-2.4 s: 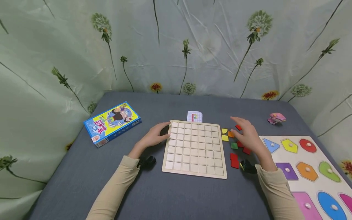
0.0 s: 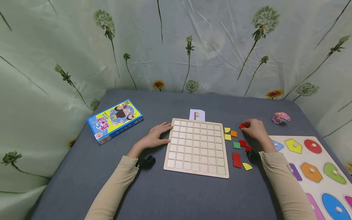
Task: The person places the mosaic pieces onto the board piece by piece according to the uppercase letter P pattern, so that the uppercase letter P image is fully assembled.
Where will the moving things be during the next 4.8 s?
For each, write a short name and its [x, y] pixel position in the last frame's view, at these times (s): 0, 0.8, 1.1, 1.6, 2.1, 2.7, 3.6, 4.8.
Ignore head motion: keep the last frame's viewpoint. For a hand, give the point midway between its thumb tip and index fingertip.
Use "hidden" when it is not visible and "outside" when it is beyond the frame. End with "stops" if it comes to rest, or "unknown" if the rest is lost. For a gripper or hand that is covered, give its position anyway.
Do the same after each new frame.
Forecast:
red square mosaic tile: [242, 126] [236, 126] [233, 126] [226, 126] [219, 126] [207, 126] [197, 127] [192, 129]
right hand: [241, 127] [235, 127] [232, 126] [225, 127] [217, 127] [204, 128] [194, 129] [189, 131]

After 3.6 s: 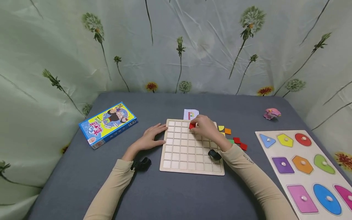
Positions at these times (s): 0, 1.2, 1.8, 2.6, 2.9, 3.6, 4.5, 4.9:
red square mosaic tile: [192, 126] [186, 129] stops
right hand: [189, 129] [184, 131] [182, 131] [189, 129] [197, 128] [213, 130] [228, 134] [232, 136]

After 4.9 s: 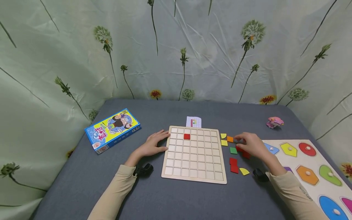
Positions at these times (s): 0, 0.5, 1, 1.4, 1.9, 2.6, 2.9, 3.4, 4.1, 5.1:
red square mosaic tile: [239, 149] [239, 148] [239, 147] [239, 147] [238, 147] [238, 146] [236, 146] [233, 144] [223, 140] [206, 139]
right hand: [235, 143] [237, 147] [237, 150] [237, 150] [237, 150] [237, 148] [235, 148] [232, 146] [221, 142] [204, 142]

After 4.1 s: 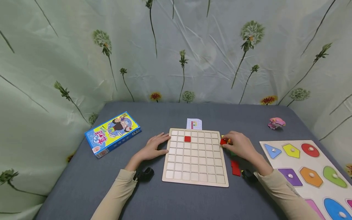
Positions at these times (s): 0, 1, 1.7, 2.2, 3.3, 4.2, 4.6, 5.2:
red square mosaic tile: [223, 142] [207, 141] [198, 142] [193, 143] [187, 145] stops
right hand: [222, 144] [205, 144] [196, 144] [190, 144] [185, 147] [190, 147] [200, 148] [216, 149]

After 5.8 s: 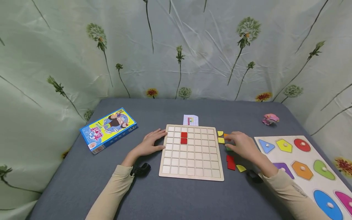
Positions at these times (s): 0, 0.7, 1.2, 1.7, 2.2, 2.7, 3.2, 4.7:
red square mosaic tile: [242, 152] [242, 152] [242, 152] [242, 151] [239, 150] [232, 149] [225, 146] [196, 146]
right hand: [224, 144] [238, 149] [241, 154] [240, 154] [238, 153] [231, 150] [222, 148] [192, 149]

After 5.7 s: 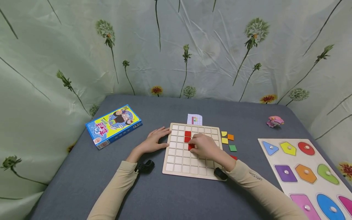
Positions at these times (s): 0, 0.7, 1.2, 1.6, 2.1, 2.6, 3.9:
right hand: [188, 149] [184, 148] [184, 148] [192, 145] [204, 145] [213, 149] [232, 159]

